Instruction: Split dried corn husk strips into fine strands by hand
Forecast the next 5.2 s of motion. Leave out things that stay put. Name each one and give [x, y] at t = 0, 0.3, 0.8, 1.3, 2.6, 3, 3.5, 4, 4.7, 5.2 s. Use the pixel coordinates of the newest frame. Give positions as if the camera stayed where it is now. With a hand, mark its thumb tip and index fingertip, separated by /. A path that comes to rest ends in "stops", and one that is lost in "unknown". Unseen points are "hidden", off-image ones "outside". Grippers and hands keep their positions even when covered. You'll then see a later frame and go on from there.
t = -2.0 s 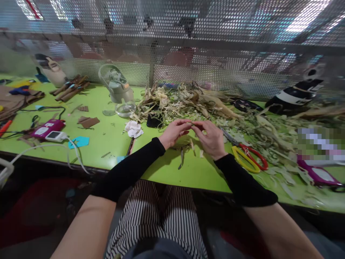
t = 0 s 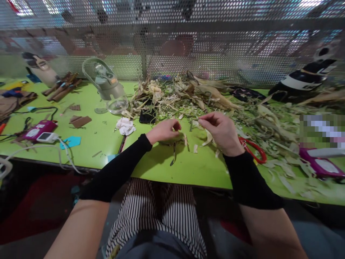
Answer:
twisted corn husk piece with dangling strands: [178, 137] [184, 136] [193, 125] [195, 124] [190, 127] [187, 132] [186, 131] [182, 130] [183, 131] [185, 131]
left hand: [180, 134]/[181, 132] [188, 136]/[186, 134] [199, 127]/[197, 122] [201, 124]/[198, 121] [201, 124]/[192, 128] [199, 130]/[186, 135] [198, 126]/[186, 132] [191, 127]/[187, 129] [188, 129]/[185, 130] [188, 129]/[188, 130]
right hand: [195, 120]/[197, 121] [199, 117]/[200, 117] [205, 122]/[205, 122] [205, 121]/[205, 121] [194, 126]/[193, 119] [193, 129]/[189, 128] [193, 128]/[189, 130] [190, 130]/[187, 131] [190, 130]/[189, 133] [193, 128]/[194, 135]

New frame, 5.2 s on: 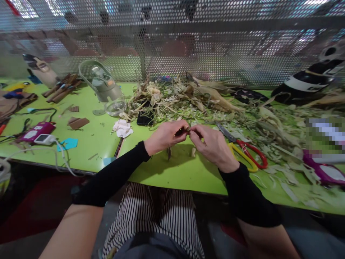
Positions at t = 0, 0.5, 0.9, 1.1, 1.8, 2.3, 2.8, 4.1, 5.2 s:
twisted corn husk piece with dangling strands: [182, 134] [182, 135] [181, 134] [181, 136] [180, 136] [180, 135] [165, 125] [163, 125] [132, 106]
left hand: [185, 132]/[185, 133] [189, 136]/[188, 129] [191, 138]/[184, 131] [185, 138]/[182, 132] [182, 138]/[182, 135] [183, 136]/[182, 135] [171, 116]/[168, 116] [170, 114]/[166, 113] [125, 81]/[125, 85]

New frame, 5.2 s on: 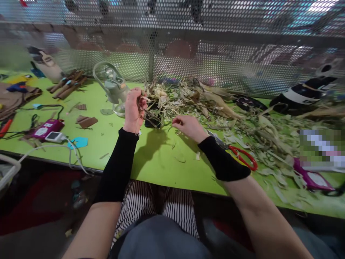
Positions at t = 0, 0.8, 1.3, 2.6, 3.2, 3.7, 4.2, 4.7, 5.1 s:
twisted corn husk piece with dangling strands: [144, 110] [149, 112] [155, 114] [185, 138] [185, 138] [186, 139] [183, 137] [183, 138] [193, 158]
thin pale corn husk strip: hidden [235, 120] [268, 118] [194, 131] [194, 130] [193, 132] [201, 131] [205, 137] hidden
left hand: [139, 86]/[139, 90] [150, 92]/[146, 95] [161, 94]/[156, 99] [194, 132]/[190, 132] [193, 131]/[190, 132] [194, 132]/[190, 134] [190, 130]/[189, 130] [193, 130]/[189, 129] [197, 156]/[195, 155]
right hand: [173, 125]/[172, 126] [235, 119]/[236, 122] [274, 113]/[271, 112] [195, 128]/[195, 129] [197, 128]/[195, 129] [192, 130]/[192, 131] [203, 122]/[208, 125] [207, 137]/[209, 137] [200, 162]/[199, 163]

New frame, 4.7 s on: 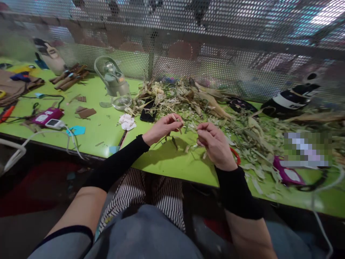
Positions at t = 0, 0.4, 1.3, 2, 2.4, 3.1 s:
twisted corn husk piece with dangling strands: [175, 130] [181, 148] [184, 144] [198, 147] [192, 139] [194, 140]
left hand: [183, 123]/[180, 123] [185, 145]/[182, 145] [193, 152]/[191, 137] [189, 145]/[192, 142] [194, 140]/[195, 140] [196, 137]/[193, 143]
right hand: [194, 130]/[197, 130] [186, 151]/[186, 152] [190, 150]/[189, 147] [194, 145]/[203, 150] [192, 138]/[196, 141] [194, 142]/[191, 138]

